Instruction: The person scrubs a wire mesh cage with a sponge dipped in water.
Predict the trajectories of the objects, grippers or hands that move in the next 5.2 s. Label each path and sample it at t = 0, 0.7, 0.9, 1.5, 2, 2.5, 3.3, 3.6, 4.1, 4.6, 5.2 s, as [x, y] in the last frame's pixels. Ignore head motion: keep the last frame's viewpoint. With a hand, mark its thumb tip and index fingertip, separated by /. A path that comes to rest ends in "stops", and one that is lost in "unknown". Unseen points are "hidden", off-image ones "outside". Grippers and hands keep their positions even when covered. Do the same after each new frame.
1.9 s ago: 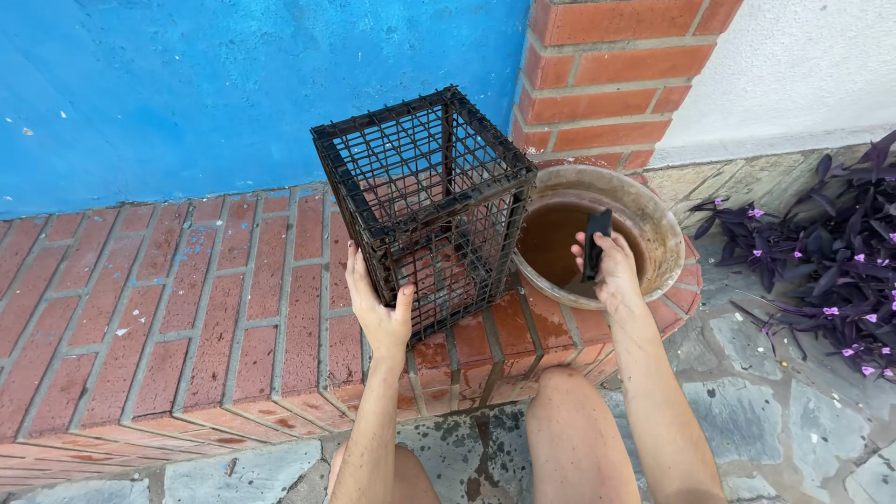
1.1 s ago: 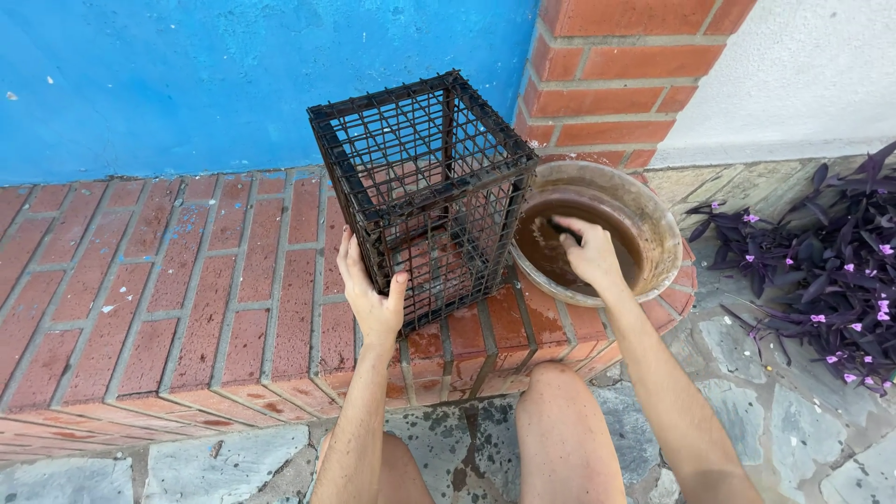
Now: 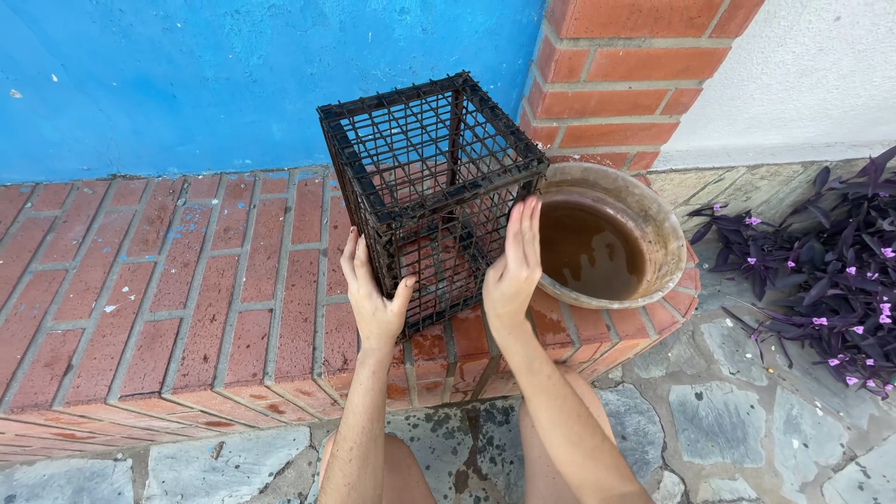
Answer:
black scouring sponge: [526, 210] [534, 228] [510, 209] [529, 254] [475, 310] [478, 242] [458, 270] [481, 297] [458, 290] [424, 234] [454, 279]
left hand: [415, 274]/[362, 231] [417, 276]/[364, 232] [414, 274]/[362, 231] [416, 273]/[362, 232] [419, 278]/[365, 233] [415, 276]/[363, 232] [407, 277]/[359, 235] [407, 277]/[360, 235] [386, 287]/[359, 235] [349, 281]/[361, 236] [362, 275]/[358, 232]
right hand: [522, 247]/[517, 201] [543, 255]/[544, 209] [513, 249]/[498, 206] [535, 270]/[535, 231] [477, 335]/[461, 314] [480, 264]/[466, 236] [465, 311]/[454, 277] [484, 339]/[478, 292] [469, 338]/[451, 288] [426, 269]/[406, 239] [455, 292]/[442, 268]

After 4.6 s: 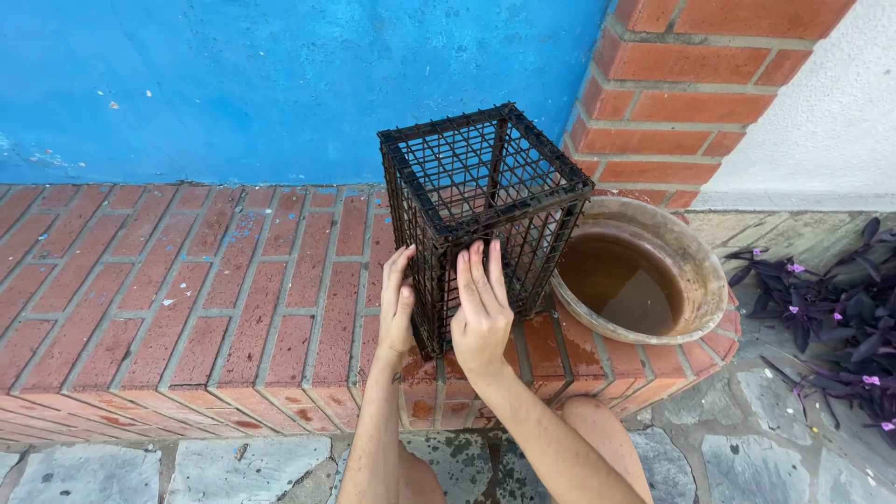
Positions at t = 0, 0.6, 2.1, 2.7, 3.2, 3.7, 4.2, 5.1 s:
black scouring sponge: [479, 251] [503, 295] [476, 343] [482, 344] [488, 299] [501, 244] [519, 296] [511, 246]
right hand: [478, 284]/[463, 254] [502, 308]/[493, 284] [502, 383]/[475, 345] [480, 362]/[469, 347] [480, 312]/[469, 291] [491, 265]/[479, 237] [520, 328]/[510, 298] [506, 278]/[496, 244]

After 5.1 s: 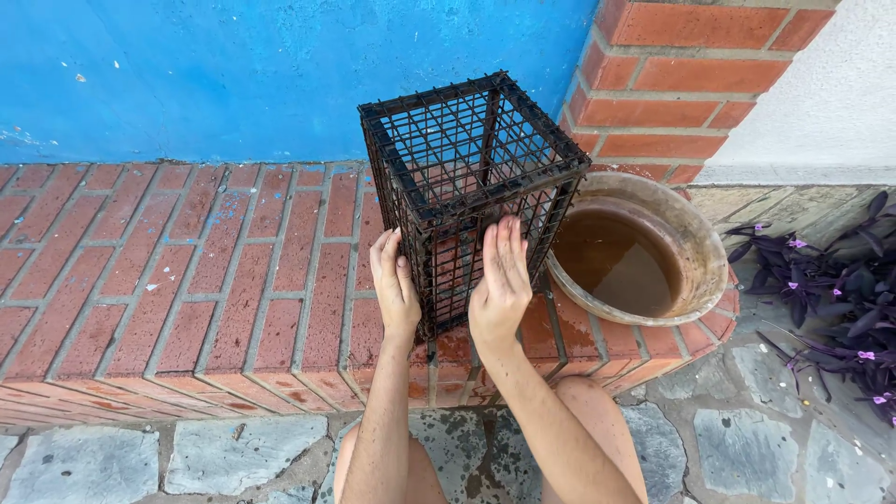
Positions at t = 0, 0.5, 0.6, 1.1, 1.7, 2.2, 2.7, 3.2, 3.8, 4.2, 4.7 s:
black scouring sponge: [504, 227] [538, 260] [526, 205] [506, 312] [504, 294] [543, 212] [501, 312] [533, 254] [557, 199] [521, 301] [541, 255]
right hand: [499, 261]/[488, 225] [538, 288]/[531, 252] [529, 245]/[517, 207] [517, 358]/[504, 313] [505, 319]/[493, 293] [537, 239]/[522, 204] [523, 349]/[506, 312] [532, 264]/[524, 239] [558, 222]/[554, 193] [532, 327]/[523, 304] [545, 267]/[540, 240]

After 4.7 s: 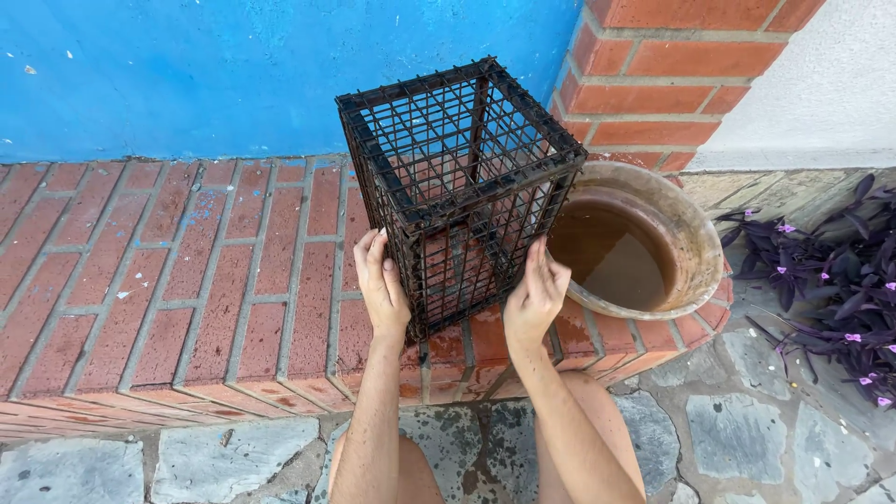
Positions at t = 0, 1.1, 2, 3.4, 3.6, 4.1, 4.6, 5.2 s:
black scouring sponge: [533, 253] [514, 292] [487, 229] [455, 244] [453, 308] [455, 330] [449, 326] [444, 342]
right hand: [537, 266]/[533, 238] [525, 315]/[520, 295] [490, 244]/[479, 222] [455, 264]/[438, 244] [456, 320]/[443, 302] [480, 352]/[459, 346] [458, 341]/[439, 326] [463, 364]/[441, 346]

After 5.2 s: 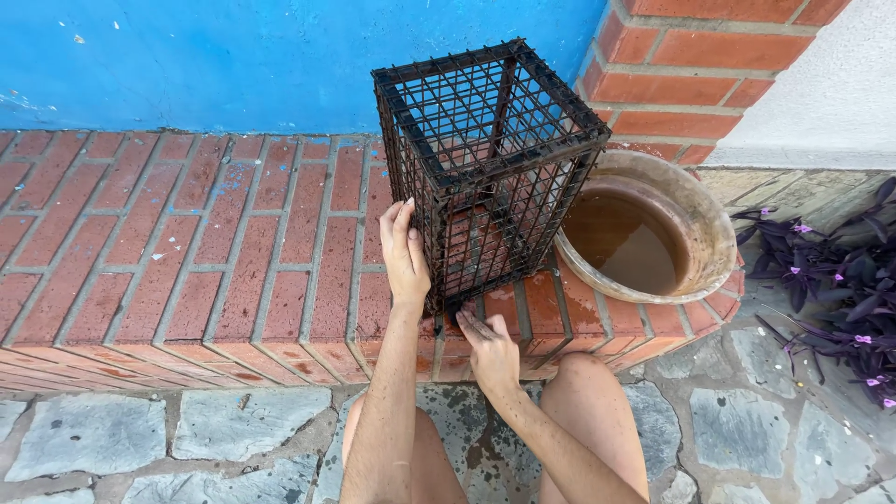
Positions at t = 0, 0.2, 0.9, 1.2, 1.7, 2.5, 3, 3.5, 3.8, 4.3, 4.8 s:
black scouring sponge: [461, 311] [468, 301] [667, 243] [623, 248] [601, 194] [458, 290] [452, 296] [507, 193] [491, 287] [555, 222] [597, 195]
right hand: [478, 333]/[458, 315] [486, 322]/[469, 303] [670, 255]/[670, 234] [634, 257]/[621, 247] [598, 204]/[591, 184] [482, 307]/[462, 295] [465, 307]/[448, 296] [513, 219]/[490, 192] [503, 303]/[483, 285] [560, 244]/[550, 213] [599, 233]/[606, 185]

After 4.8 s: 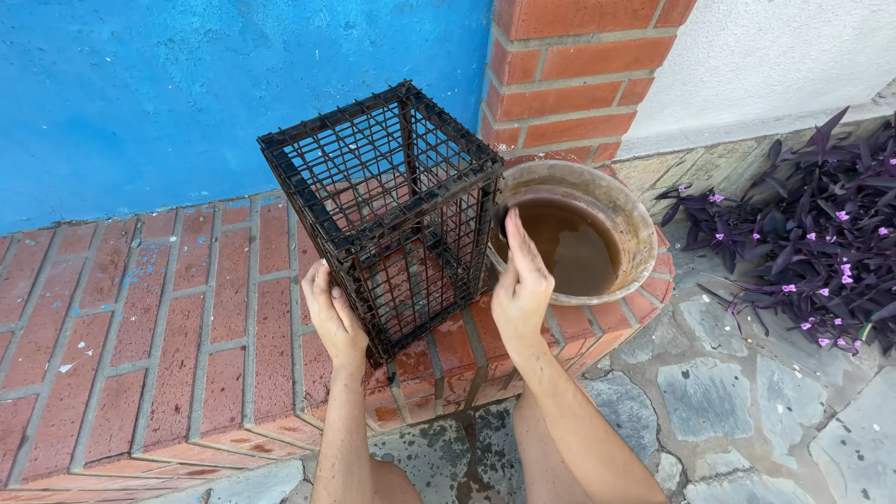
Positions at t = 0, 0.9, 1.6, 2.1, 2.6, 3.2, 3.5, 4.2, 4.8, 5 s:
black scouring sponge: [504, 223] [446, 326] [448, 326] [453, 345] [400, 378] [392, 381] [440, 317] hidden hidden hidden
right hand: [516, 257]/[508, 213] [444, 345]/[449, 314] [440, 338]/[465, 298] [452, 371]/[460, 329] [406, 409]/[405, 360] [394, 412]/[402, 355] [430, 327]/[470, 284] [394, 360]/[416, 304] [380, 364]/[404, 302] [401, 396]/[410, 334]

